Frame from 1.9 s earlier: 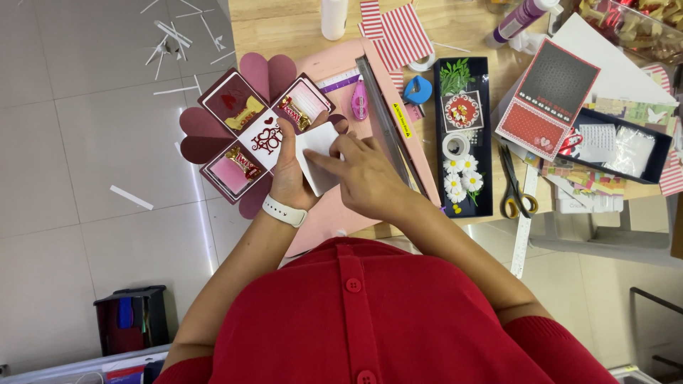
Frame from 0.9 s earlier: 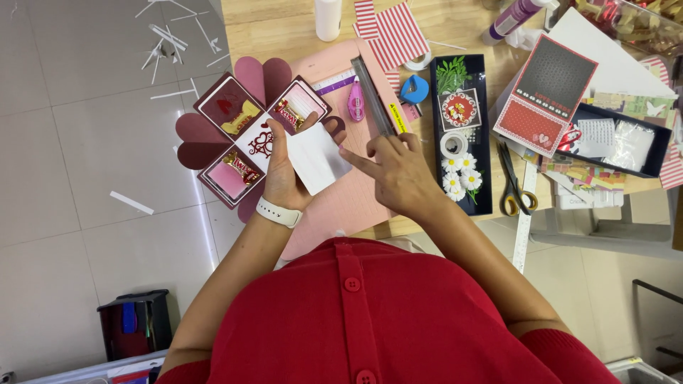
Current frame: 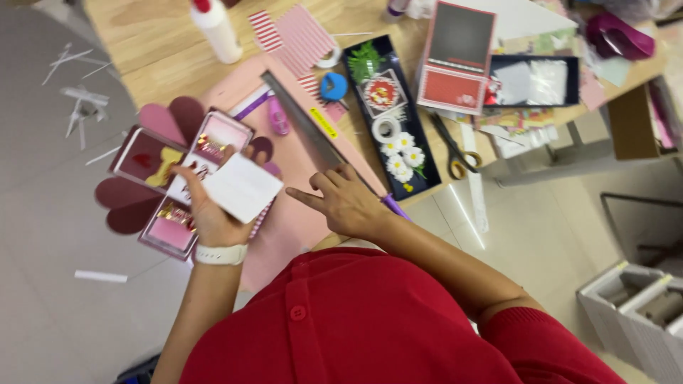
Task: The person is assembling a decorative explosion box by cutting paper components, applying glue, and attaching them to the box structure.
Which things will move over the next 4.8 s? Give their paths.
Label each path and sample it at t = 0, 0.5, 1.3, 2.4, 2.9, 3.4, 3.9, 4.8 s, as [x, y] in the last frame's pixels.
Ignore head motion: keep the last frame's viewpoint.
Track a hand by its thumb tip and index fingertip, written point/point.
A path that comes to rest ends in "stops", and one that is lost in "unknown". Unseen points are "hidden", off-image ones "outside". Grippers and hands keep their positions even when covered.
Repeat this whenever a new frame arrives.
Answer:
red-and-white striped paper square with white back: [243, 188] [272, 170] [235, 174] [212, 172] [218, 186] [208, 215] [257, 129] [332, 127]
crumpled white tissue: [420, 9] [420, 9] outside [344, 7] [351, 29] stops
left hand: [171, 171]/[231, 143] [211, 136]/[272, 124] [165, 158]/[224, 133] [147, 161]/[193, 132] [253, 187]/[173, 141] [183, 195]/[122, 182] [198, 163]/[199, 164] [104, 159]/[119, 139]
right hand: [326, 198]/[292, 191] [394, 138]/[383, 105] [416, 4]/[422, 4] [358, 22]/outside [292, 125]/[287, 98] [223, 210]/[232, 193] [289, 121]/[305, 98] [366, 126]/[379, 113]

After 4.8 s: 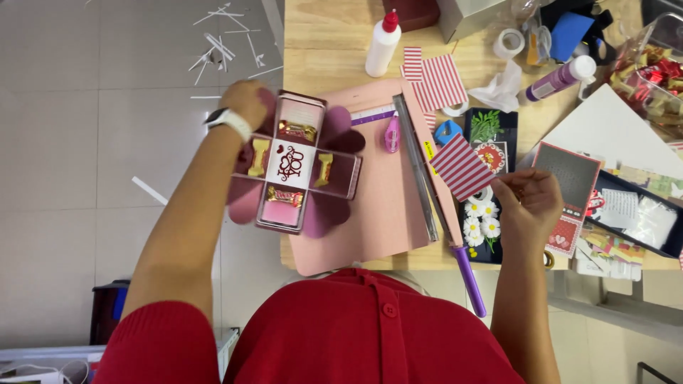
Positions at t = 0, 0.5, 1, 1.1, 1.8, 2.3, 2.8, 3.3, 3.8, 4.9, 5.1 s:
red-and-white striped paper square with white back: [462, 167] [415, 155] [405, 164] [413, 165] [323, 217] stops
maroon and pink explosion box: [289, 163] [320, 173] stops
left hand: [254, 104]/[269, 94] [273, 232]/[264, 221] [305, 236]/[306, 230] [305, 235]/[307, 225] [298, 229]/[300, 190] [318, 235]/[301, 189] [318, 232]/[301, 188] [317, 232]/[301, 188] [317, 232]/[300, 188] [318, 232]/[307, 204] [318, 231]/[307, 208]
right hand: [495, 181]/[515, 176] [465, 159]/[485, 150] [461, 161]/[478, 152] [468, 162]/[486, 154] [351, 194]/[353, 178] [344, 193]/[346, 181] stops

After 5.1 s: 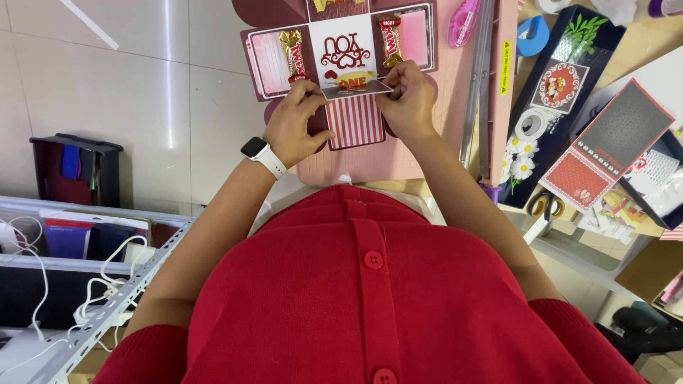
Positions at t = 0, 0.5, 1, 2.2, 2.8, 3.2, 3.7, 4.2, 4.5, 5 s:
red-and-white striped paper square with white back: [355, 119] [356, 137] [356, 137] [356, 137] [356, 137] [356, 137] [356, 137] [356, 137] [357, 142] [434, 50]
left hand: [336, 136]/[327, 102] [334, 135]/[330, 102] [332, 136]/[329, 104] [329, 138]/[324, 111] [332, 145]/[323, 103] [327, 146]/[321, 104] [335, 144]/[323, 107] [313, 142]/[295, 148] [250, 116]/[231, 96] outside
right hand: [376, 92]/[387, 81] [369, 84]/[390, 81] [348, 150]/[351, 126] [336, 193]/[331, 149] [331, 171]/[338, 124] [315, 159]/[326, 117] [332, 194]/[334, 148] [409, 121]/[405, 109] [440, 85]/[446, 74] [372, 199]/[367, 191]

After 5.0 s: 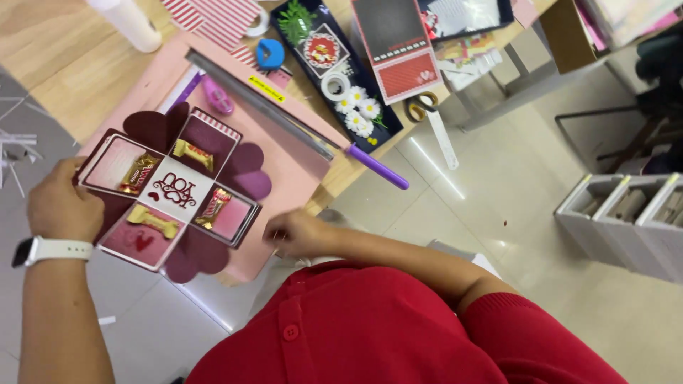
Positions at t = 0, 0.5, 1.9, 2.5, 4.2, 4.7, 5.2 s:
red-and-white striped paper square with white back: [217, 124] [264, 130] hidden hidden hidden hidden hidden
maroon and pink explosion box: [174, 190] [225, 157] stops
red and black Love Birds card: [395, 43] [396, 40] [288, 78] [255, 91] [203, 106] hidden hidden
navy tray of red and white die-cuts: [459, 16] [459, 16] [459, 16] [436, 15] outside outside [443, 3]
small white sheet of pearl stickers: [450, 15] [450, 15] [450, 3] [440, 16] outside [398, 28] outside
left hand: [73, 192]/[85, 160] [257, 82]/[256, 79] [288, 87]/[294, 92] [257, 100]/[257, 103] [221, 133]/[234, 142] unknown
right hand: [274, 242]/[266, 242] [431, 68]/[442, 67] [455, 15]/outside [457, 23]/outside outside [425, 23]/[415, 15] outside

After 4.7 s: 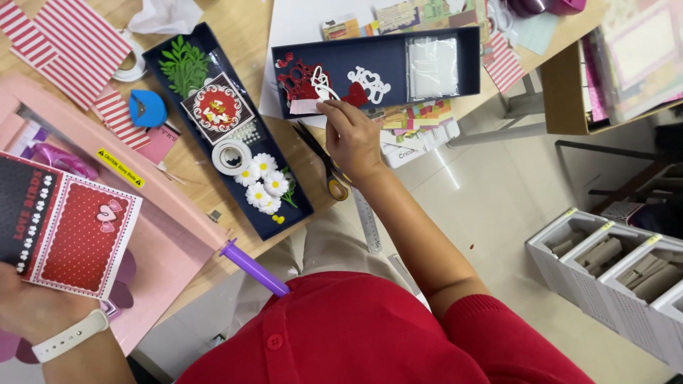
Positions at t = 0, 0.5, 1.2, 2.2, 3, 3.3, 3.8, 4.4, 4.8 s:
red and black Love Birds card: hidden hidden [67, 217] [67, 215] [71, 211] [90, 175] [88, 164] [66, 185] [64, 187]
small white sheet of pearl stickers: [305, 107] [435, 66] stops
white ornate lettering die-cut: [369, 84] [369, 84] [367, 81] hidden [371, 73] [358, 67] [362, 66] [369, 66] [373, 68]
white heart-outline die-cut: [323, 85] [323, 85] [323, 85] [335, 95] [345, 86] stops
right hand: [333, 114]/[318, 106] [455, 78]/[467, 59] [371, 101]/[375, 66] [344, 97]/[337, 80] [401, 90]/[390, 70] [357, 82]/[363, 78] [379, 68]/[373, 67] [373, 68]/[387, 83] [387, 62]/[387, 63]

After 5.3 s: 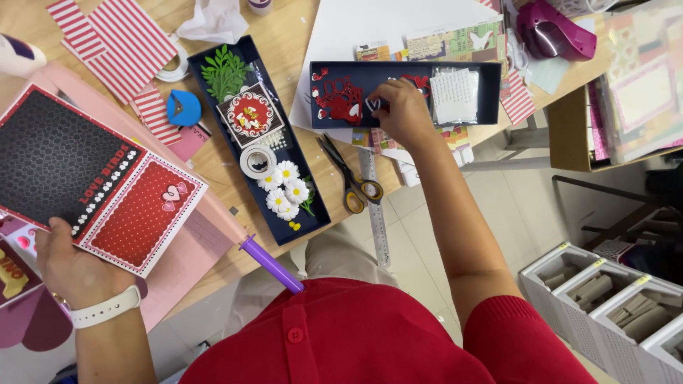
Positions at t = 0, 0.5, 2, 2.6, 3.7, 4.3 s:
red and black Love Birds card: [94, 178] [91, 190] [76, 216] [403, 28] [388, 47] [388, 47]
small square card with red and white ornate medallion: [250, 115] [250, 115] [250, 115] [250, 115] [258, 120] [370, 91]
left hand: [75, 223]/[85, 236] [57, 236]/[62, 238] [63, 257]/[68, 281] [241, 127]/[244, 112] [228, 105]/[234, 107] [339, 84]/[347, 86]
right hand: [379, 110]/[371, 101] [364, 109]/[374, 112] [387, 101]/[377, 99] [427, 69]/[437, 46] [446, 113]/[454, 103] [460, 137]/[462, 128]

